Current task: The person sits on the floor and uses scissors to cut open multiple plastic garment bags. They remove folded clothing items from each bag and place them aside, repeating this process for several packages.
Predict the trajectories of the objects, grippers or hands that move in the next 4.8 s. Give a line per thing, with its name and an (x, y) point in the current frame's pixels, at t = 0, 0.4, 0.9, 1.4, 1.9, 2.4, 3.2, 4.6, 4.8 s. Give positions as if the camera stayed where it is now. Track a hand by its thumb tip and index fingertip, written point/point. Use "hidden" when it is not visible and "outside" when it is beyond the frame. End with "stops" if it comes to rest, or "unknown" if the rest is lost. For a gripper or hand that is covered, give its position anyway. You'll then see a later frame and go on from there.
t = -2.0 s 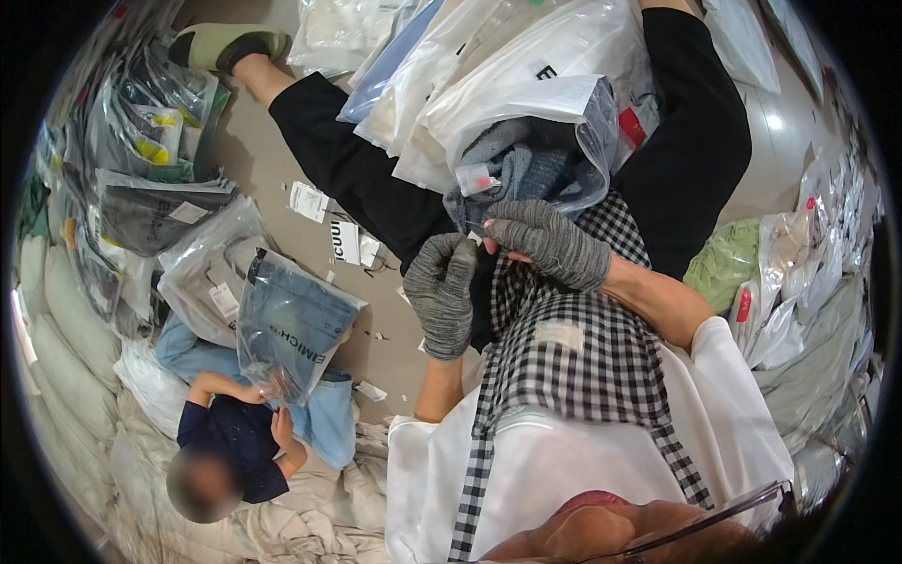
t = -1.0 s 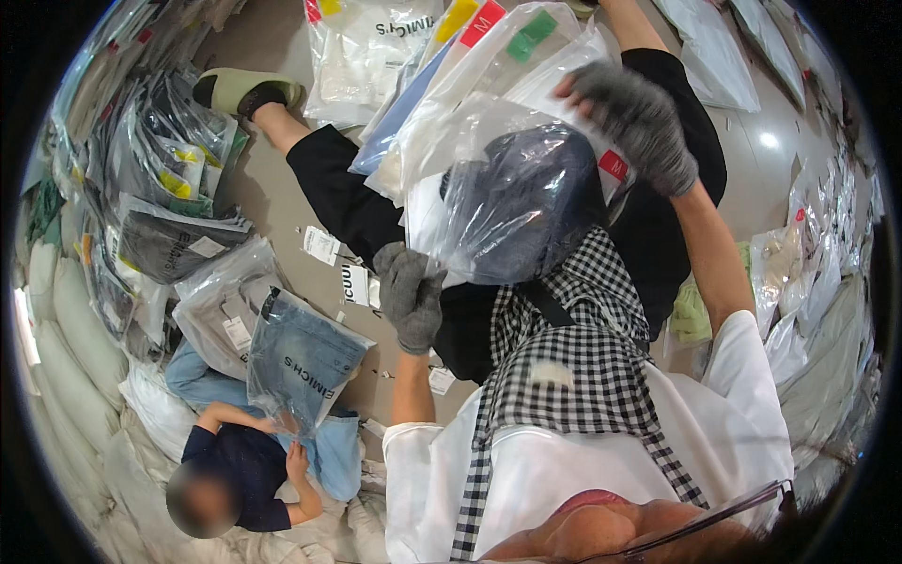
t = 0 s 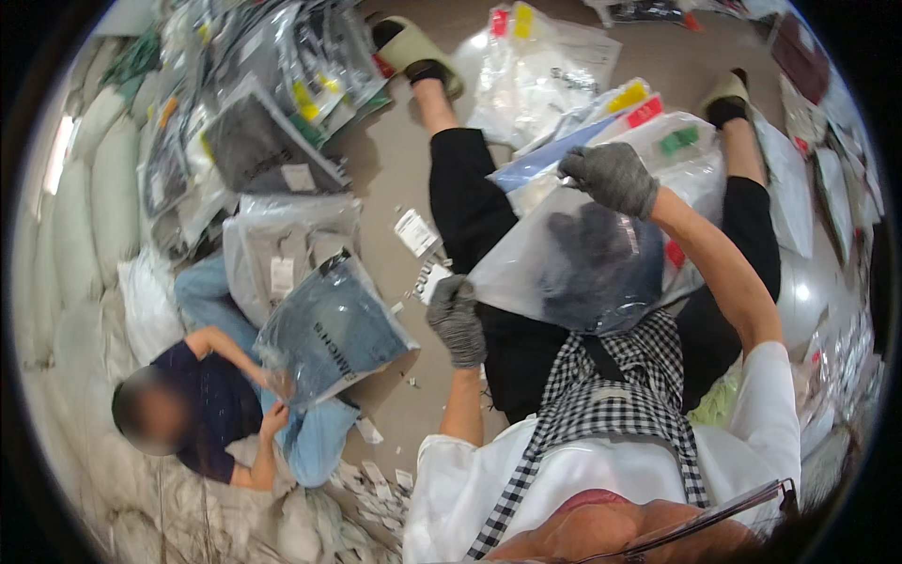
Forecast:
clear plastic bag for dark blue garment: (571, 261) (745, 212) (779, 455) (806, 429) stops
dark blue knit garment: (602, 268) (706, 235) (778, 472) (762, 477) (762, 477) (762, 477) hidden hidden hidden
small blue-handled scissors: (571, 180) hidden hidden hidden hidden (691, 247) (543, 152) (610, 116) (610, 146)
EIMICH'S plastic bag with yellow sticker: (543, 78) (543, 78) (543, 78) (562, 77) (683, 62) (656, 235) (611, 234) (620, 208) (635, 208)
white garment: (536, 85) (536, 85) (536, 85) (558, 84) (687, 65) (653, 234) (611, 234) (620, 208) (628, 213)
bagged white garment with red M sticker: (496, 73) (496, 73) (496, 73) (519, 66) (688, 45) (667, 182) (654, 170) stops
white paper hang tag: hidden hidden hidden hidden hidden (583, 276) (579, 281) (594, 257) (594, 256)
left hand: (470, 283)/(468, 283) (499, 209)/(497, 200) (534, 134)/(523, 116) (529, 99)/(481, 81) outside (561, 156)/(550, 133) (528, 173)/(525, 173) (531, 245)/(521, 230) (533, 231)/(528, 218)
right hand: (574, 182)/(566, 175) (815, 238)/(817, 221) (762, 454)/(761, 449) (786, 353)/(782, 344) (775, 322)/(769, 311) (684, 250)/(686, 239) (542, 158)/(543, 147) (596, 113)/(600, 105) (588, 178)/(584, 157)

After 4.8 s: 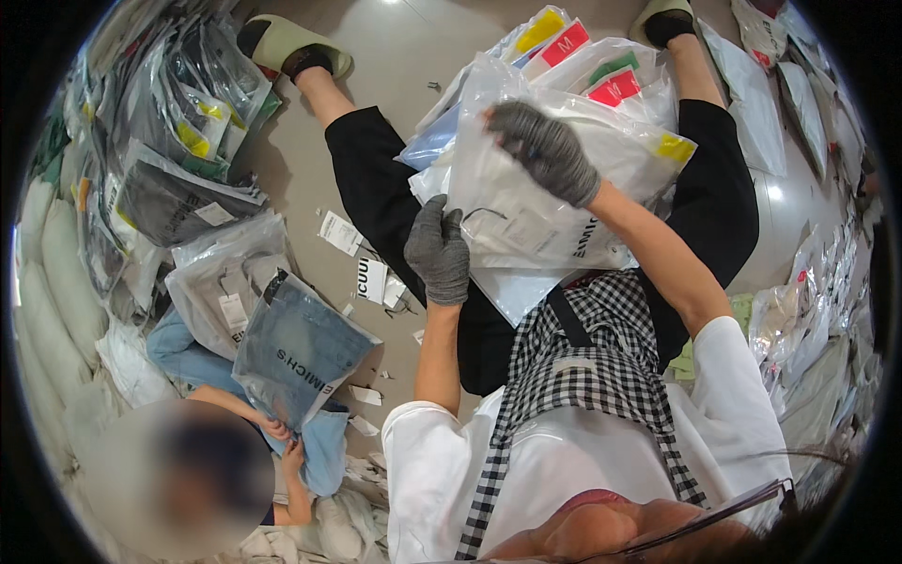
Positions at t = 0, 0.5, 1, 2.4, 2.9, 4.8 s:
small blue-handled scissors: (521, 99) (525, 225) (546, 218) (540, 295) (536, 286) (495, 346)
EIMICH'S plastic bag with yellow sticker: (557, 183) (566, 183) (568, 204) (567, 225) (572, 226) (558, 223)
white garment: (550, 190) (567, 176) (569, 190) (533, 230) (534, 237) (528, 257)
white paper hang tag: (524, 233) (485, 208) (444, 183) hidden hidden hidden
left hand: (453, 213)/(442, 202) (505, 221)/(513, 204) (414, 202)/(413, 196) (483, 289)/(481, 279) (496, 296)/(495, 288) (437, 342)/(428, 333)
right hand: (499, 146)/(488, 123) (524, 236)/(525, 230) (539, 220)/(537, 208) (546, 296)/(536, 283) (518, 300)/(529, 280) (486, 327)/(482, 362)

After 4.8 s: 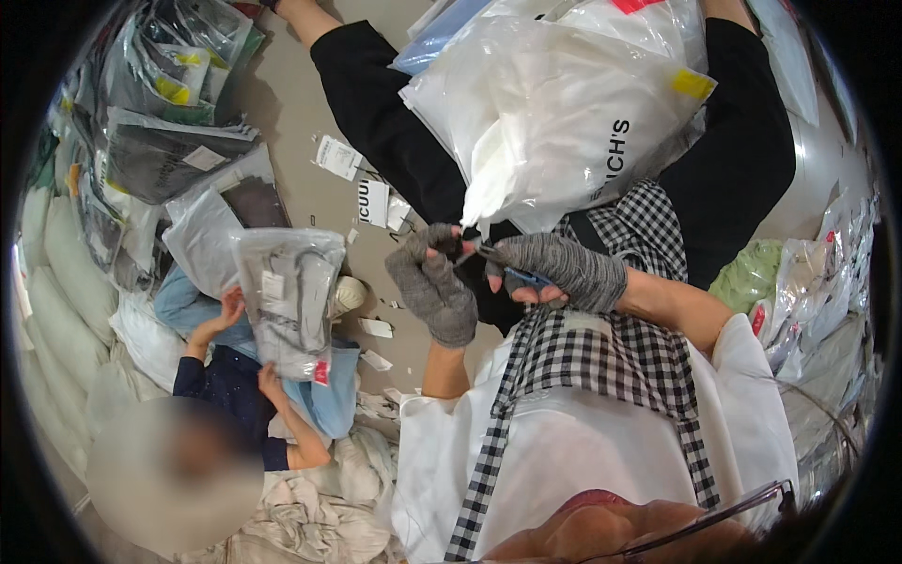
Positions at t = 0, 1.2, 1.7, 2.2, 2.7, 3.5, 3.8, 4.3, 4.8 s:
small blue-handled scissors: (507, 268) (478, 171) (586, 164) (510, 114) (657, 123) (463, 200) (497, 207) (550, 219) (597, 254)
EIMICH'S plastic bag with yellow sticker: (578, 124) (566, 111) (586, 121) (591, 126) (598, 136) (601, 141) (608, 149) (593, 156) (624, 146)
white garment: (543, 148) (561, 117) (556, 137) (583, 120) (566, 140) (556, 131) (560, 158) (557, 160) (532, 204)
left hand: (435, 262)/(427, 253) (463, 210)/(454, 185) (568, 259)/(573, 245) (515, 127)/(524, 117) (523, 167)/(527, 140) (512, 190)/(520, 176) (501, 179)/(508, 172) (551, 209)/(553, 191) (491, 197)/(511, 199)
right hand: (495, 245)/(493, 287) (504, 172)/(478, 159) (574, 174)/(583, 155) (503, 134)/(505, 117) (647, 126)/(650, 116) (488, 195)/(480, 186) (591, 187)/(582, 171) (560, 231)/(541, 208) (582, 256)/(570, 229)

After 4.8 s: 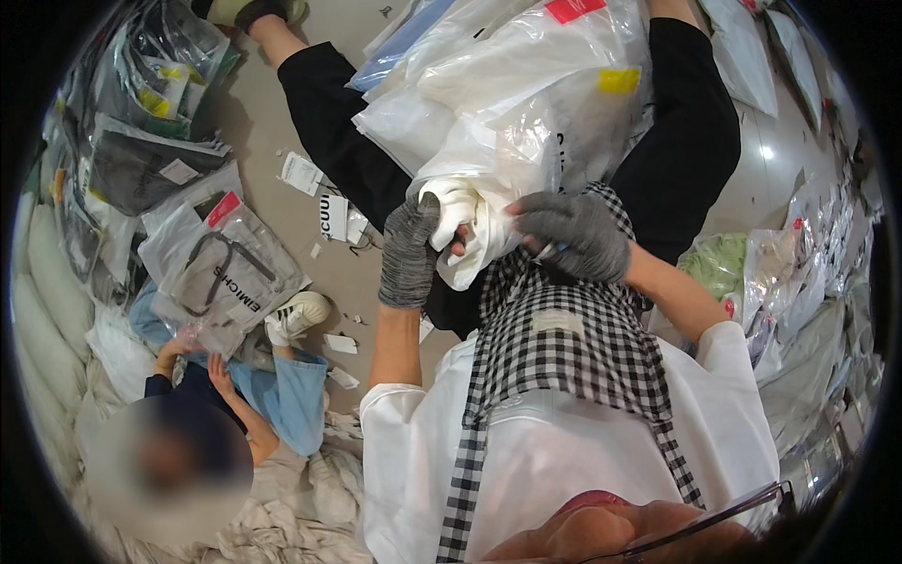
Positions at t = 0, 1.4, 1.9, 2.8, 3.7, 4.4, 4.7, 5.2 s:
small blue-handled scissors: (544, 250) (555, 196) (533, 208) (630, 156) hidden (563, 239) (553, 241) (553, 190)
white garment: (476, 204) (478, 188) (475, 178) (502, 193) (481, 172) (488, 164) (495, 156) (488, 163)
left hand: (436, 200)/(456, 202) (441, 222)/(438, 217) (475, 225)/(469, 214) (387, 216)/(380, 207) (401, 169)/(408, 163) (416, 163)/(399, 130) (485, 148)/(474, 144) (413, 125)/(420, 139)
right hand: (530, 253)/(514, 227) (517, 200)/(509, 206) (507, 237)/(493, 218) (620, 162)/(604, 168) (571, 196)/(569, 168) (559, 242)/(555, 231) (563, 246)/(553, 231) (511, 195)/(514, 161)

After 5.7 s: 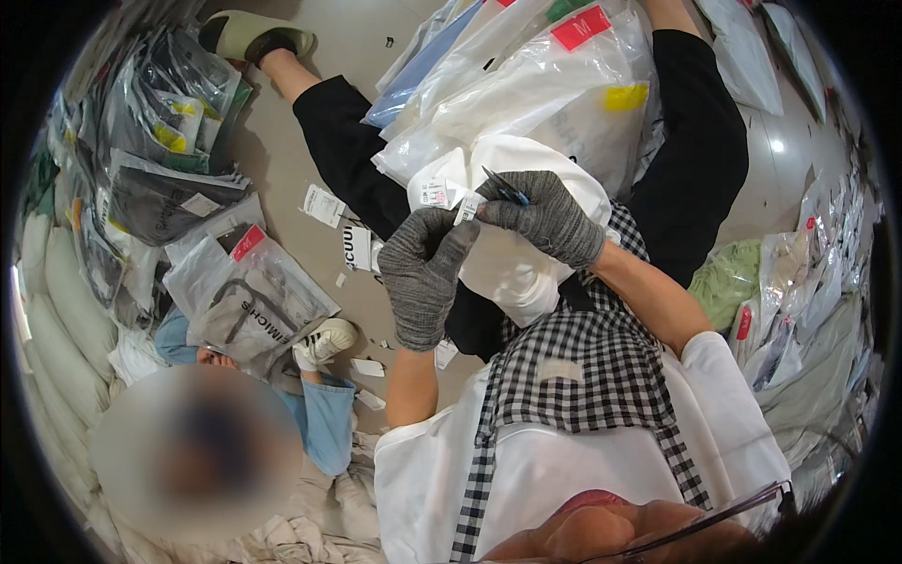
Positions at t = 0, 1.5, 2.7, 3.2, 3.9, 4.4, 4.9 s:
small blue-handled scissors: (506, 189) (598, 175) (708, 245) (494, 312) (553, 217) (528, 240) (545, 210)
EIMICH'S plastic bag with yellow sticker: (578, 130) (578, 130) (578, 130) (578, 130) (536, 166) (543, 163) (544, 92)
white garment: (510, 226) (499, 217) (543, 233) (396, 278) (453, 276) (458, 257) (556, 119)
left hand: (463, 227)/(453, 222) (405, 225)/(388, 202) (409, 310)/(422, 286) (508, 311)/(503, 282) (449, 289)/(424, 256) (507, 239)/(504, 218) (519, 121)/(533, 99)
right hand: (481, 215)/(478, 202) (574, 195)/(585, 166) (670, 223)/(694, 233) (464, 334)/(448, 293) (525, 223)/(541, 212) (522, 246)/(518, 229) (532, 213)/(535, 187)

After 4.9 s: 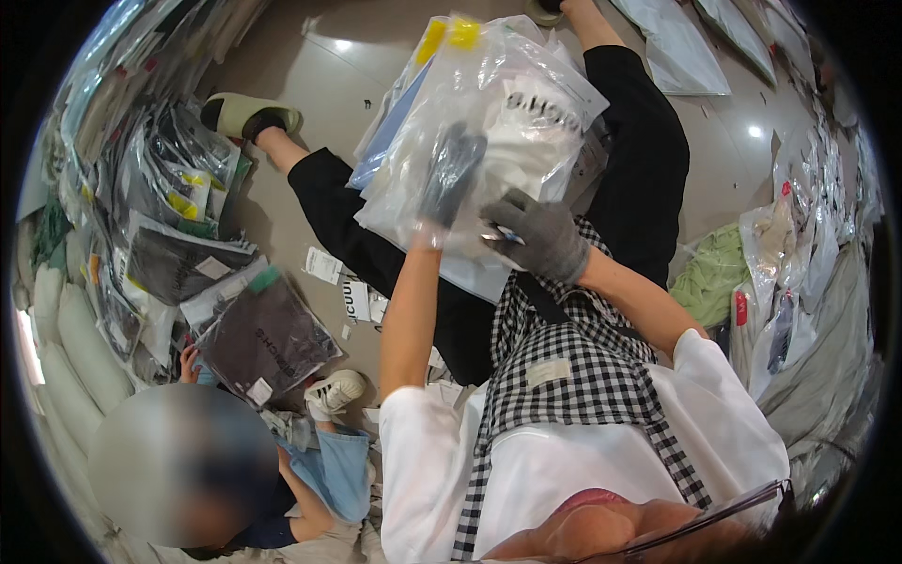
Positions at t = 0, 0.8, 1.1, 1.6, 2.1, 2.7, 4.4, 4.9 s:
small blue-handled scissors: (505, 235) (502, 184) (507, 145) (528, 245) (521, 240) (487, 320) hidden (540, 165)
EIMICH'S plastic bag with yellow sticker: (493, 134) (469, 149) (464, 158) (457, 163) (296, 302) (264, 378) (763, 202) (788, 250)
white garment: (507, 155) (488, 158) (458, 174) (447, 169) (111, 482) (170, 489) (763, 216) (788, 250)
bagged white garment with red M sticker: (465, 137) (465, 137) (465, 137) (465, 137) (465, 137) (465, 137) (498, 164) (489, 167)
left hand: (476, 164)/(484, 142) (498, 243)/(490, 220) (514, 242)/(497, 219) (460, 185)/(464, 181) (352, 244)/(323, 209) (357, 324)/(322, 307) (393, 194)/(391, 186) (440, 220)/(438, 223)
right hand: (495, 240)/(492, 216) (488, 214)/(485, 201) (484, 188)/(483, 178) (523, 236)/(507, 215) (466, 223)/(438, 204) (460, 300)/(457, 287) (785, 284)/(784, 267) (537, 165)/(536, 157)

